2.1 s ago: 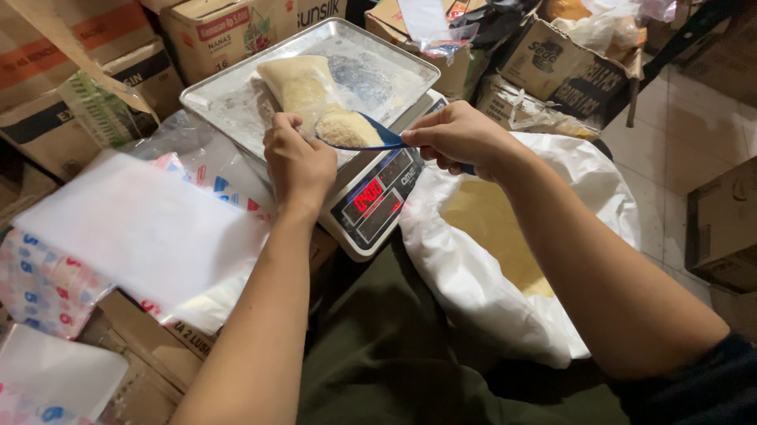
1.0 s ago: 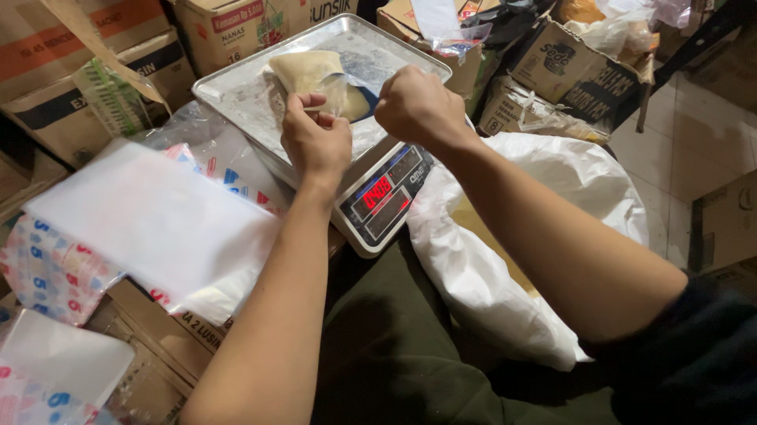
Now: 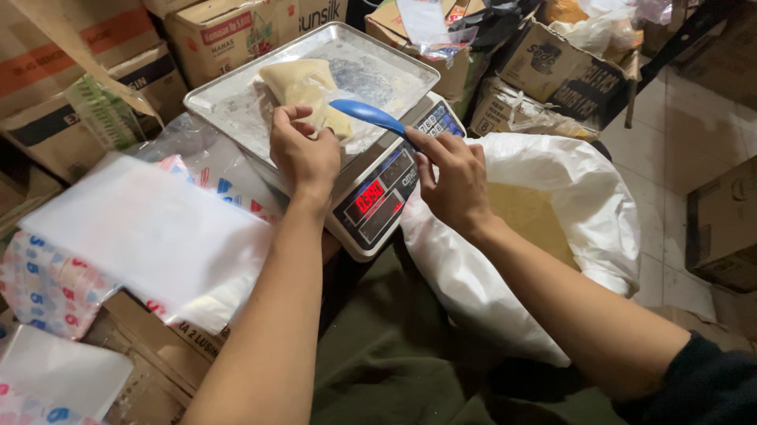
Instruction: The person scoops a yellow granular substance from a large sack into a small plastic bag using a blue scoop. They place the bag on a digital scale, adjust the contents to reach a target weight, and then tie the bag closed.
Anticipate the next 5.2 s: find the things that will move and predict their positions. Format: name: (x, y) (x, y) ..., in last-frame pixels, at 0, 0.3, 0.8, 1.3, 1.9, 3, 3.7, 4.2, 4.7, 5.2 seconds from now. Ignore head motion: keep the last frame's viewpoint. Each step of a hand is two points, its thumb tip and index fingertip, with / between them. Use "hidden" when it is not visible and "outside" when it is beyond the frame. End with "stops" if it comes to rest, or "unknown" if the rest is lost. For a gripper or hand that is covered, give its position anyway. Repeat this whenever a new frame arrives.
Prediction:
blue plastic scoop: (378, 118) (396, 123) (491, 112) (483, 159) (497, 190) (541, 232) (537, 233) (535, 231) (522, 240) (498, 222)
left hand: (324, 131)/(306, 113) (329, 138)/(308, 117) (328, 146)/(308, 125) (377, 157)/(358, 130) (442, 196)/(434, 173) (460, 200)/(458, 179) (457, 200)/(454, 181) (452, 200)/(448, 182) stops
right hand: (419, 157)/(407, 129) (429, 163)/(423, 136) (515, 149)/(514, 130) (504, 196)/(501, 182) (511, 227)/(507, 216) (513, 255)/(537, 245) (512, 252)/(527, 241) (519, 241)/(515, 240) (519, 243)/(520, 245) (508, 238)/(505, 239)

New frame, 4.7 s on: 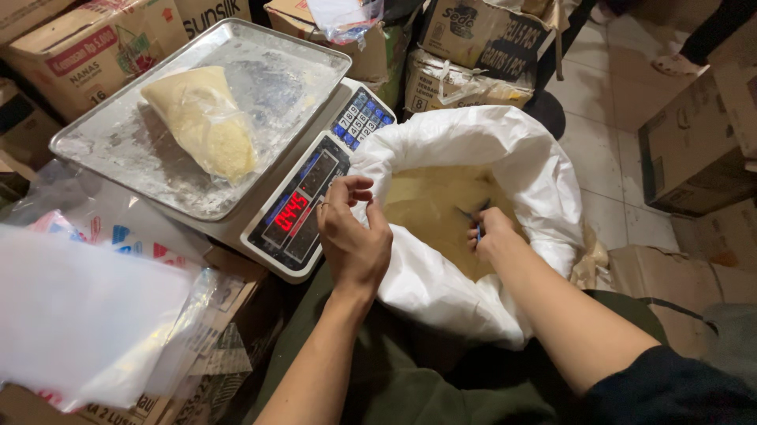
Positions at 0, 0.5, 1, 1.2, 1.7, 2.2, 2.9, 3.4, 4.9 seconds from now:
blue plastic scoop: (479, 214) (448, 203) (432, 211) (436, 216) (466, 209) (436, 151) (268, 156) (257, 134) (222, 123)
small clear plastic bag of yellow granules: (203, 122) (203, 122) (203, 122) (203, 122) (203, 122) (203, 122) (191, 119) (192, 118) (181, 116)
left hand: (371, 203)/(366, 186) (371, 205)/(368, 187) (371, 204)/(367, 187) (367, 202)/(363, 186) (356, 195)/(349, 180) (291, 178)/(277, 160) (223, 176)/(199, 158) (224, 167)/(206, 158) (226, 154)/(192, 142)
right hand: (476, 217)/(478, 220) (461, 217)/(458, 220) (456, 226)/(449, 223) (465, 230)/(457, 229) (504, 223)/(494, 221) (481, 156)/(473, 162) (306, 141)/(310, 150) (279, 121)/(286, 120) (255, 130)/(258, 124)

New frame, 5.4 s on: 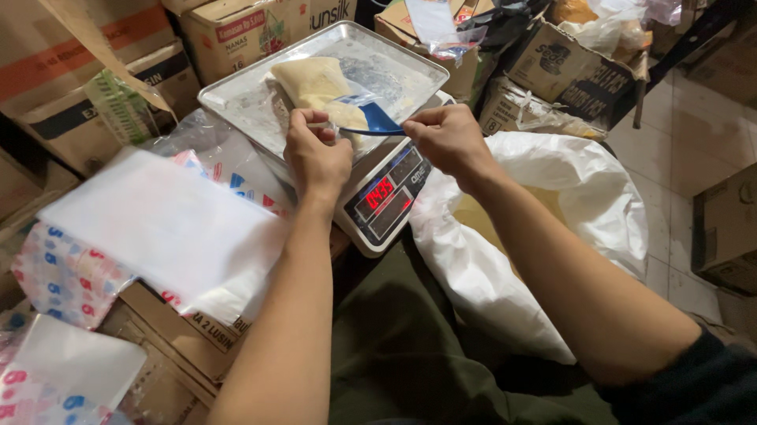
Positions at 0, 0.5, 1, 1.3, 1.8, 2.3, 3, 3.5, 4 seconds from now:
blue plastic scoop: (374, 122) (405, 134) (464, 123) (472, 131) (462, 136) (397, 133) (362, 116) (362, 117) (371, 127)
left hand: (343, 140)/(323, 120) (348, 147)/(325, 128) (333, 143)/(316, 126) (335, 136)/(317, 123) (328, 139)/(313, 124) (326, 142)/(312, 128) (329, 146)/(314, 132) (339, 151)/(315, 137) (332, 156)/(317, 140)
right hand: (406, 124)/(403, 133) (451, 138)/(440, 144) (512, 128)/(502, 133) (518, 130)/(509, 136) (511, 135)/(503, 141) (440, 125)/(435, 134) (397, 135)/(387, 120) (397, 147)/(391, 129) (399, 168)/(394, 146)

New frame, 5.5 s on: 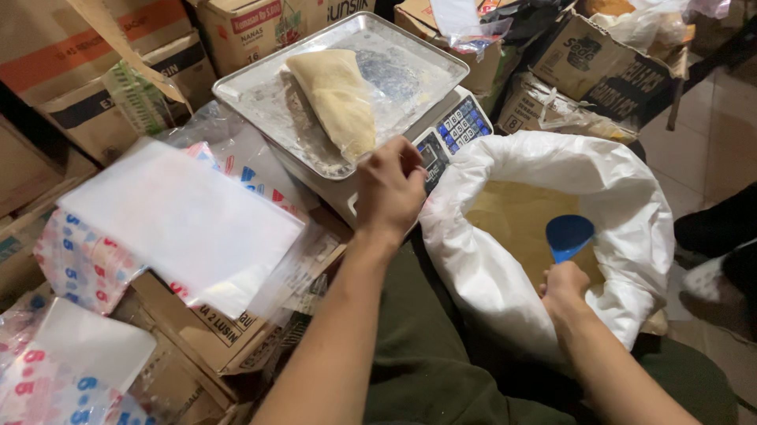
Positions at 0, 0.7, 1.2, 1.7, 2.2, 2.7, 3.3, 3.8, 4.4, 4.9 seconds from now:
blue plastic scoop: (568, 242) (563, 227) (539, 237) (523, 232) (522, 236) (533, 234) stops
left hand: (421, 167)/(421, 163) (487, 224)/(505, 206) (493, 216)/(502, 205) (484, 212)/(494, 203) (483, 215)/(495, 204) (479, 213)/(491, 202) (485, 208)/(496, 196) (484, 210)/(494, 198) stops
right hand: (558, 270)/(553, 266) (537, 247)/(535, 246) (539, 248)/(535, 248) (545, 246)/(530, 254) (548, 252)/(543, 266) (559, 255)/(553, 265) stops

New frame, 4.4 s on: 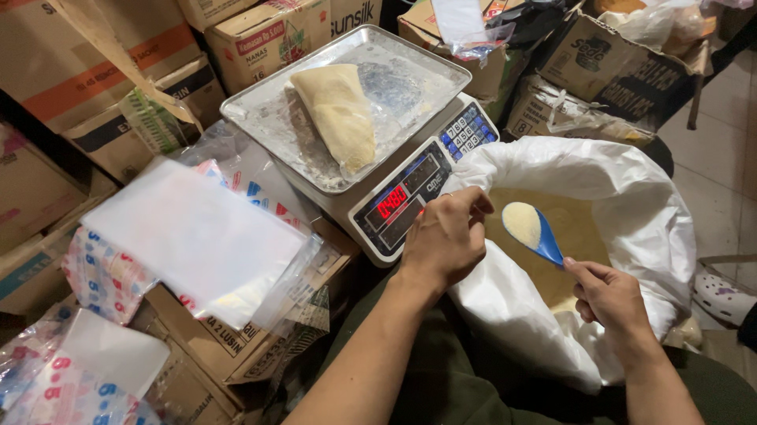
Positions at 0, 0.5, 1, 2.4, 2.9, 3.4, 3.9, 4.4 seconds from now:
blue plastic scoop: (539, 240) (541, 237) (543, 238) (578, 237) (585, 239) (593, 240) (590, 223) (464, 180)
small clear plastic bag of yellow granules: (336, 116) (336, 116) (336, 116) (332, 100) (334, 101) (352, 128) (349, 130) (339, 106)
left hand: (475, 219)/(487, 208) (476, 218)/(488, 209) (474, 220)/(488, 210) (393, 134)/(396, 123) (367, 140)/(383, 133) (371, 147)/(377, 146) (414, 122)/(410, 108) (362, 159)/(333, 131)
right hand: (567, 262)/(559, 272) (570, 262)/(561, 271) (571, 262)/(562, 272) (613, 260)/(606, 272) (623, 262)/(615, 272) (634, 266)/(623, 275) (641, 250)/(632, 257) (516, 189)/(509, 198)

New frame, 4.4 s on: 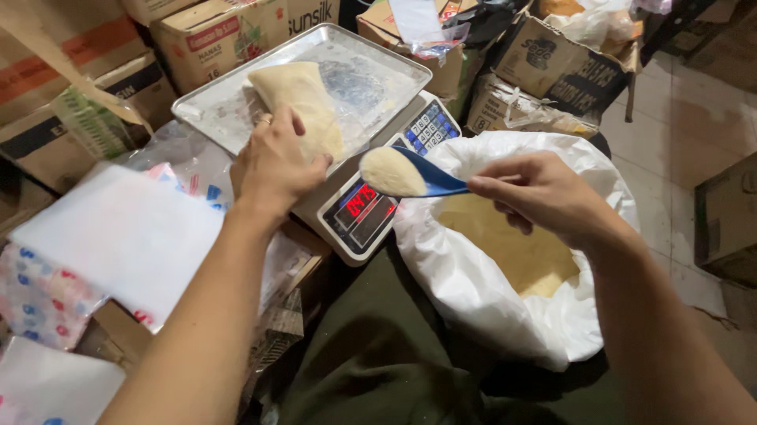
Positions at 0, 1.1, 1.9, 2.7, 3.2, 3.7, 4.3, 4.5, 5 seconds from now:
blue plastic scoop: (428, 178) (351, 136) (335, 115) (353, 112) (339, 107) (335, 114) (371, 138) (401, 144) (529, 146)
left hand: (325, 160)/(295, 131) (306, 149)/(305, 141) (309, 133)/(302, 119) (324, 125)/(315, 113) (308, 116)/(301, 101) (309, 133)/(296, 114) (309, 142)/(298, 126) (312, 145)/(298, 128) (311, 152)/(293, 132)
right hand: (477, 185)/(471, 195) (373, 133)/(377, 135) (367, 131)/(364, 121) (381, 135)/(378, 120) (364, 125)/(360, 118) (366, 143)/(356, 127) (412, 176)/(403, 155) (431, 189)/(431, 162) (554, 186)/(555, 170)

